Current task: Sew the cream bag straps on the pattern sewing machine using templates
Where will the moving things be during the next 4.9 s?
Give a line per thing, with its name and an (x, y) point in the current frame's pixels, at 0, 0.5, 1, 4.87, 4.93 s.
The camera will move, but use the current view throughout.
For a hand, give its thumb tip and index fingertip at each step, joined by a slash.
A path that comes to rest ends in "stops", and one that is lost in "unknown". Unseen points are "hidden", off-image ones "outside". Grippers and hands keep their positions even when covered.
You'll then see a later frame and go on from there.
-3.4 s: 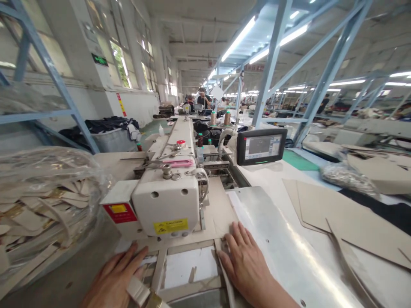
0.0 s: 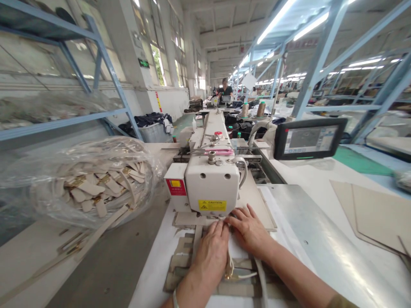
short cream strap with gold buckle: (229, 265) (228, 272) (222, 274) hidden hidden
left hand: (219, 237)/(227, 223) (217, 242)/(226, 231) (211, 243)/(221, 229) (308, 289)/(360, 292) (312, 299)/(348, 289)
right hand: (236, 225)/(223, 220) (234, 231)/(221, 225) (227, 232)/(217, 226) unknown

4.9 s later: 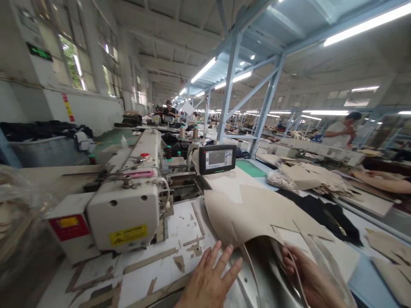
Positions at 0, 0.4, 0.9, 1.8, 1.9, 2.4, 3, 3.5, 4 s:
cream bag panel with handle: hidden (265, 219) (204, 227) (180, 226) stops
left hand: (225, 287)/(241, 262) (233, 238)/(236, 232) (157, 280)/(172, 259) (126, 280)/(130, 257) (127, 280)/(129, 257) (123, 283)/(132, 256) (120, 287)/(128, 260) (122, 286)/(129, 259) (93, 307)/(106, 271)

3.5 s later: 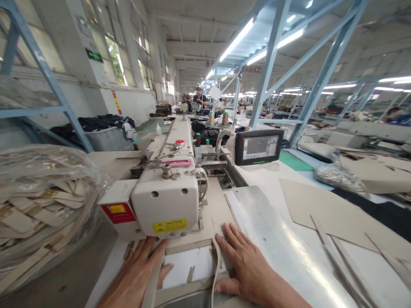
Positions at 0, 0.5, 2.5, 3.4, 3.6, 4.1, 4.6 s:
short cream strap with gold buckle: hidden hidden outside (194, 290) (195, 288) (194, 289) (193, 297)
left hand: (162, 264)/(167, 240) (141, 278)/(149, 247) outside/(50, 275) (178, 260)/(193, 240) (179, 257)/(191, 239) (181, 262)/(195, 242) (177, 270)/(192, 249)
right hand: (213, 293)/(216, 236) (218, 266)/(217, 239) (222, 251)/(222, 234) (222, 245)/(215, 234) (204, 242)/(191, 237) (197, 237)/(189, 236) (199, 250)/(186, 246)

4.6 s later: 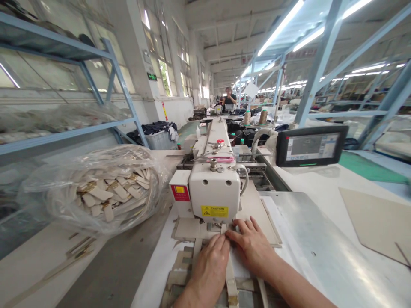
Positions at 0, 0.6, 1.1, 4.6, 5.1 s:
cream bag panel with handle: (253, 212) (251, 216) (248, 219) hidden hidden
cream bag panel with handle: (380, 225) (380, 225) (380, 225) outside (364, 254)
short cream strap with gold buckle: (231, 279) (224, 283) (223, 280) hidden hidden
left hand: (217, 251)/(230, 238) (210, 259)/(224, 242) (212, 252)/(225, 238) (345, 291)/(346, 292) (328, 289)/(326, 281)
right hand: (237, 241)/(225, 234) (231, 245)/(221, 241) (264, 275)/(247, 246) unknown

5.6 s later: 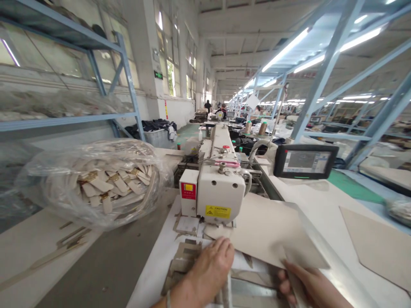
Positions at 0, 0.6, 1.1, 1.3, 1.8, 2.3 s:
cream bag panel with handle: (266, 231) (248, 216) (248, 219) (248, 218) (246, 216) (245, 215)
left hand: (224, 256)/(233, 249) (198, 238)/(212, 231) (190, 240)/(209, 233) (189, 241)/(206, 232) (188, 243)/(205, 230) (185, 241)/(200, 228)
right hand: (271, 250)/(270, 271) (259, 239)/(258, 219) (248, 258)/(243, 237) (253, 249)/(248, 234) (251, 253)/(248, 228) (247, 249)/(245, 229)

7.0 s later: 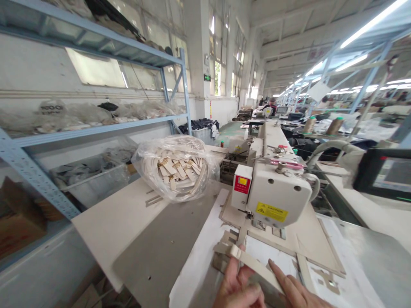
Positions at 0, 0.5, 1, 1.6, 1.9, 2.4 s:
cream bag panel with handle: (302, 235) (302, 235) (302, 235) (316, 236) (314, 235) (311, 235)
short cream strap with gold buckle: hidden hidden (292, 291) (281, 279) (279, 278) (276, 272)

